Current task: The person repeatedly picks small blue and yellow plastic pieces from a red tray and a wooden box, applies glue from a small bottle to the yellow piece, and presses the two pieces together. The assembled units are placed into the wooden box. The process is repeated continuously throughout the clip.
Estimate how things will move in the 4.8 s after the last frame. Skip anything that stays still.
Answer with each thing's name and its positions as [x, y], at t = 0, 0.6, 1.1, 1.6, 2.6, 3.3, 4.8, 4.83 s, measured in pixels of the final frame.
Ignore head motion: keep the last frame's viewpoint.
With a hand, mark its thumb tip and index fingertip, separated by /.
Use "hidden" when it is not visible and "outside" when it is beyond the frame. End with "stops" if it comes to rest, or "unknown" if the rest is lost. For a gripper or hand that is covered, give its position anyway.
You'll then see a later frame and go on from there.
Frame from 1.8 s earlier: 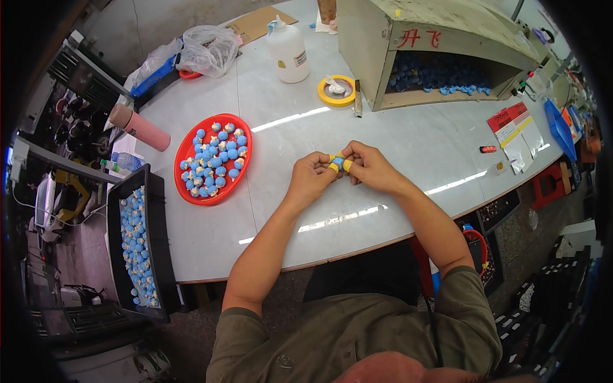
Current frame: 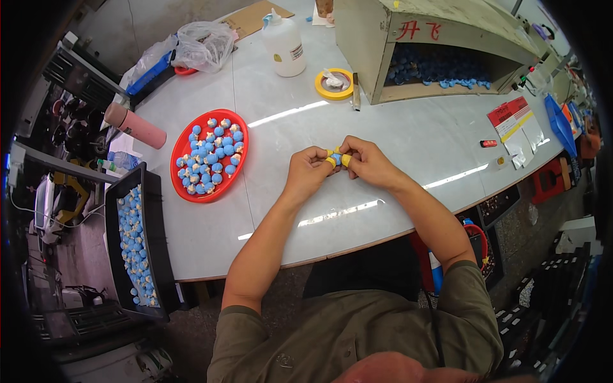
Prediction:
blue and cream toy head: hidden hidden hidden hidden [383, 122] [336, 163] [350, 175] [350, 175]
small translucent glue bottle: [500, 162] [500, 162] [500, 162] [500, 162] [500, 162] [500, 162] [376, 180] [376, 180]
left hand: [333, 160]/[334, 157] [328, 154]/[332, 152] [328, 155]/[331, 152] [231, 146]/[240, 133] [327, 149]/[337, 149] [336, 164]/[338, 156] [347, 178]/[350, 169] [347, 178]/[350, 170]
right hand: [347, 161]/[341, 156] [340, 153]/[337, 152] [341, 154]/[336, 151] [359, 129]/[355, 122] [386, 129]/[386, 115] [409, 165]/[415, 148] [365, 182]/[369, 170] [365, 182]/[369, 170]

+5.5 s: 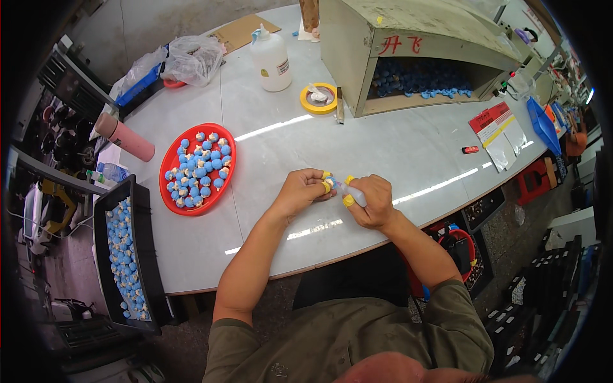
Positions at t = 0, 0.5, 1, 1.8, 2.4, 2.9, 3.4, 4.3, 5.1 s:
blue and cream toy head: [329, 183] [329, 180] [330, 184] [331, 184] [328, 181] [327, 177] [324, 174] [318, 174] [318, 164]
small translucent glue bottle: [354, 195] [353, 199] [354, 196] [353, 195] [366, 190] [413, 166] [484, 171] [480, 168] [480, 168]
left hand: [329, 183]/[332, 178] [329, 183]/[331, 177] [330, 185]/[332, 180] [330, 185]/[332, 180] [328, 182]/[330, 176] [326, 180]/[326, 174] [323, 176]/[323, 170] [320, 175]/[318, 170] [318, 165]/[315, 162]
right hand: [346, 197]/[351, 185] [345, 200]/[349, 188] [346, 197]/[350, 186] [346, 197]/[350, 186] [355, 189]/[361, 181] [407, 169]/[411, 157] [478, 167]/[488, 166] [385, 100]/[389, 92] [330, 164]/[326, 154]

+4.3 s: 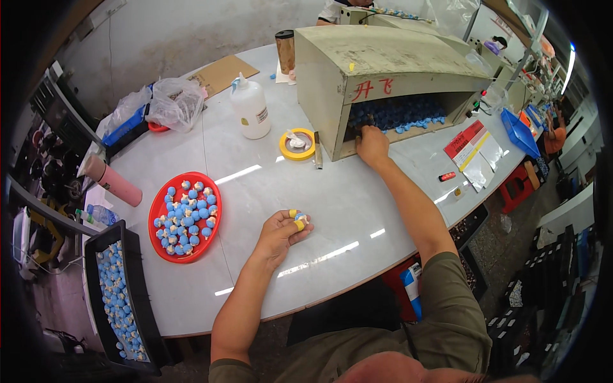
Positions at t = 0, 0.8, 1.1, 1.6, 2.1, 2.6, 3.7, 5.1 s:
blue and cream toy head: [301, 219] [299, 209] [304, 208] [309, 210] [310, 212] [311, 212] [311, 213] [298, 219]
left hand: [302, 220]/[300, 215] [300, 211]/[297, 207] [297, 210]/[300, 205] [304, 213]/[308, 206] [305, 213]/[308, 206] [308, 214]/[310, 207] [307, 212]/[310, 209] [294, 213]/[299, 218]
right hand: [360, 139]/[364, 130] [311, 209]/[306, 200] [314, 207]/[310, 197] [317, 213]/[314, 200] [320, 213]/[311, 202] [323, 213]/[314, 204] [319, 213]/[313, 205] [301, 209]/[305, 218]

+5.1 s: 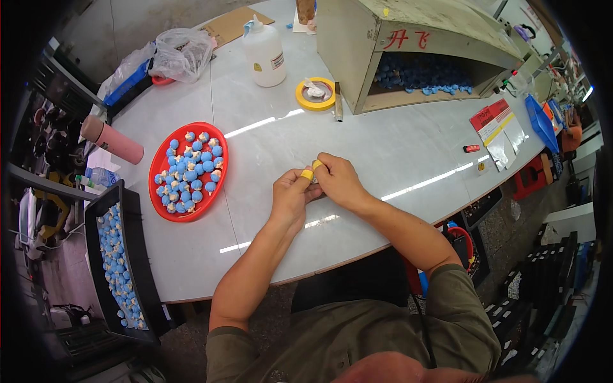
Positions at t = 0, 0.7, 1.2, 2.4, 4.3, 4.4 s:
blue and cream toy head: [313, 175] [312, 174] [312, 162] [313, 163] [316, 170] [316, 170]
left hand: [309, 168]/[314, 174] [307, 166]/[312, 172] [306, 159]/[308, 156] [308, 169]/[308, 163] [312, 173]/[313, 169] [312, 172]/[312, 168]
right hand: [318, 164]/[321, 174] [318, 162]/[319, 171] [319, 159]/[315, 158] [323, 166]/[315, 159] [326, 172]/[319, 167] [326, 172]/[319, 167]

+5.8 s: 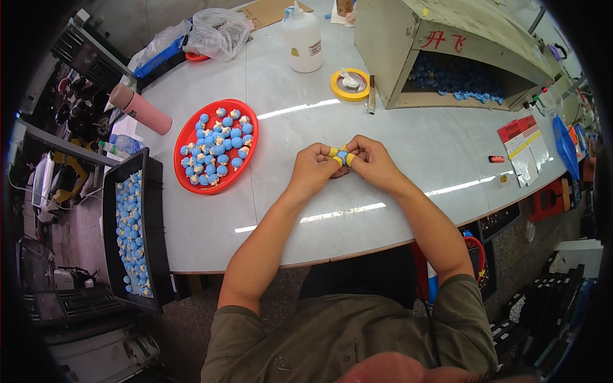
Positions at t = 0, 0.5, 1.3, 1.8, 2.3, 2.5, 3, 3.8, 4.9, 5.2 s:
blue and cream toy head: [342, 157] [341, 157] [326, 140] hidden hidden hidden hidden hidden hidden hidden
blue and cream toy head: hidden hidden hidden hidden hidden hidden [357, 165] [349, 168] [359, 185] [360, 184]
small translucent glue bottle: [503, 179] [503, 179] [503, 179] [503, 179] [503, 179] [503, 179] [503, 179] [505, 183] [390, 194] [386, 193]
left hand: [338, 160]/[338, 154] [333, 153]/[335, 145] [316, 135]/[323, 136] [241, 133]/[256, 120] [297, 139]/[307, 134] [300, 141]/[309, 135] [359, 173]/[360, 158] [350, 168]/[348, 162] [358, 187]/[362, 180] [358, 187]/[362, 180]
right hand: [351, 159]/[347, 154] [351, 156]/[344, 154] [351, 152]/[349, 143] [369, 129]/[369, 122] [412, 86]/[409, 72] [410, 87]/[410, 74] [363, 166]/[358, 149] [499, 180]/[512, 185] [382, 191]/[387, 180] [377, 192]/[383, 182]

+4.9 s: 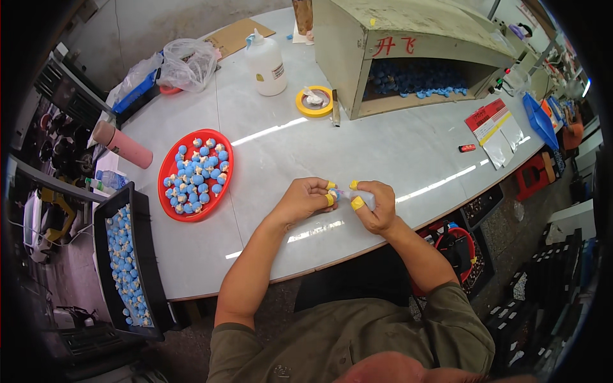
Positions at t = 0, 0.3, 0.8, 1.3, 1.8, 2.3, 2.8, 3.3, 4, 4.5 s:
blue and cream toy head: [333, 195] [334, 195] [331, 190] [330, 190] [331, 191] [329, 188] [326, 183] [322, 182] [312, 168] [313, 167]
small translucent glue bottle: [363, 199] [359, 199] [355, 204] [355, 205] [355, 206] [372, 192] [455, 156] [471, 163] stops
small blue plastic cap piece: hidden hidden hidden hidden hidden hidden hidden hidden [365, 118] [319, 164]
left hand: [333, 198]/[336, 190] [333, 197]/[336, 191] [332, 190]/[332, 187] [331, 191]/[331, 185] [332, 191]/[332, 186] [328, 191]/[330, 183] [327, 188]/[326, 177] [324, 185]/[323, 176] [315, 170]/[310, 165] [315, 167]/[311, 164]
right hand: [354, 198]/[358, 186] [350, 199]/[354, 189] [348, 204]/[351, 194] [348, 205]/[351, 194] [348, 204]/[351, 194] [363, 194]/[369, 182] [449, 159]/[453, 155] [467, 156]/[477, 153] [369, 117]/[366, 111] [324, 165]/[320, 156]

